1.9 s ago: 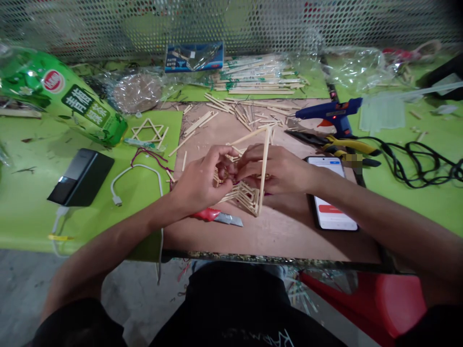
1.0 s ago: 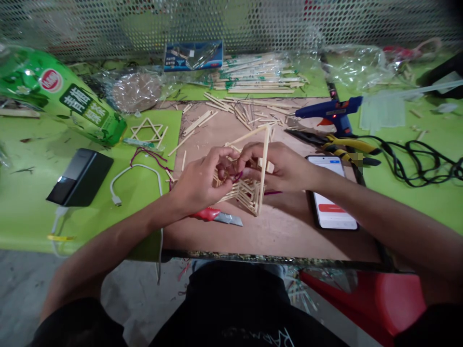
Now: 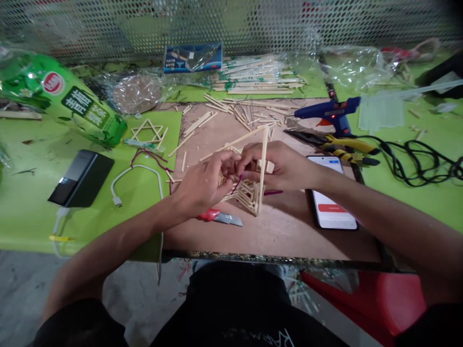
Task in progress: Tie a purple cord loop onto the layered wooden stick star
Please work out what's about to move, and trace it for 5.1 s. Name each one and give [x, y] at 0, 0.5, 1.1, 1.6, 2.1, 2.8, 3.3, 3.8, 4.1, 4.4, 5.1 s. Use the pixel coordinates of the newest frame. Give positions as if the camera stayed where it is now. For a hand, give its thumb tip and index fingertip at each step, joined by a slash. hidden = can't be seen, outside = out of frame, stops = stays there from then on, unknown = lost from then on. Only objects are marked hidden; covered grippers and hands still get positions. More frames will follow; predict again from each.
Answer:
left hand: [228, 176]/[236, 157] [229, 176]/[238, 161] [230, 176]/[237, 162] [231, 177]/[231, 156] [234, 176]/[228, 155] [233, 175]/[229, 159] [236, 177]/[233, 159] [237, 179]/[232, 157] [235, 177]/[228, 157] stops

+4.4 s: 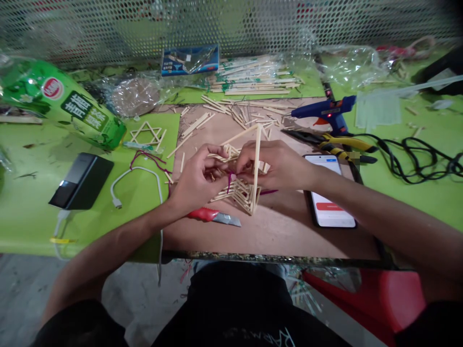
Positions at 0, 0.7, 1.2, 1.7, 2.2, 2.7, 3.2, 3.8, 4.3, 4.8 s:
short purple cord: [229, 178] [232, 186] [235, 178] [235, 174] [239, 173] [226, 172] [226, 170] [225, 172] stops

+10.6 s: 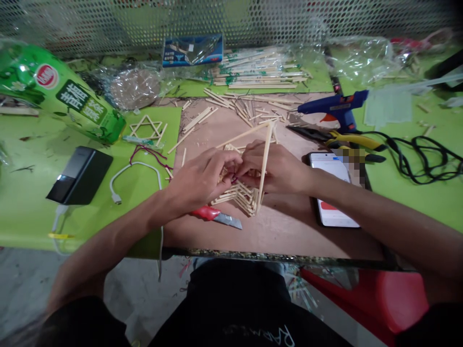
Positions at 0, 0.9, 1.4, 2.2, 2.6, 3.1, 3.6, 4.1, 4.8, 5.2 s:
left hand: [227, 176]/[237, 163] [226, 176]/[237, 159] [225, 177]/[236, 163] [224, 176]/[233, 154] [225, 177]/[235, 154] [227, 192]/[235, 192] [225, 197]/[234, 195] stops

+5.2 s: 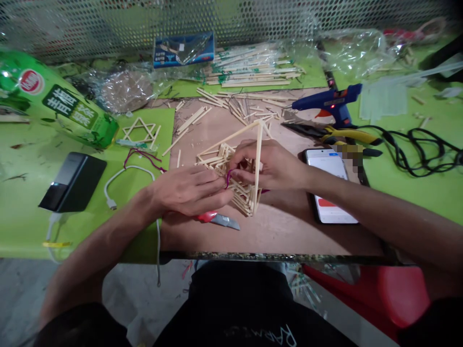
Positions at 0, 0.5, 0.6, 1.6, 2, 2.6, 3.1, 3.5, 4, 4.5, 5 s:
left hand: [222, 198]/[230, 194] [221, 199]/[229, 195] [220, 196]/[229, 195] [225, 178]/[228, 161] [225, 178]/[226, 162] [225, 178]/[226, 163] [226, 180]/[230, 160] [221, 177]/[227, 159] [225, 176]/[231, 169] [224, 173]/[229, 167] [217, 173]/[229, 162]
right hand: [232, 175]/[232, 174] [232, 175]/[233, 173] [233, 176]/[234, 173] [238, 179]/[239, 177] [239, 181]/[241, 179] [238, 176]/[241, 176] [237, 174]/[237, 172] stops

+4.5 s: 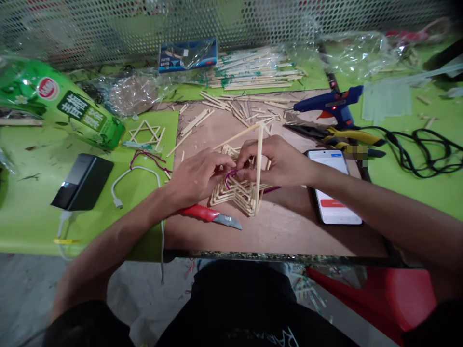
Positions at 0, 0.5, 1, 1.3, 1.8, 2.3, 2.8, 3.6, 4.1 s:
left hand: [226, 173]/[232, 167] [220, 174]/[231, 162] [225, 182]/[236, 177] [226, 177]/[236, 172] [228, 173]/[232, 153] [226, 173]/[227, 150] [227, 174]/[224, 146] [228, 179]/[228, 150] [229, 180]/[228, 151]
right hand: [239, 176]/[240, 174] [238, 177]/[239, 174] [239, 176]/[239, 174] [238, 177]/[240, 174] [235, 186]/[239, 175] [232, 179]/[236, 174] [231, 176]/[232, 170] [234, 172]/[234, 169] [235, 176]/[235, 171]

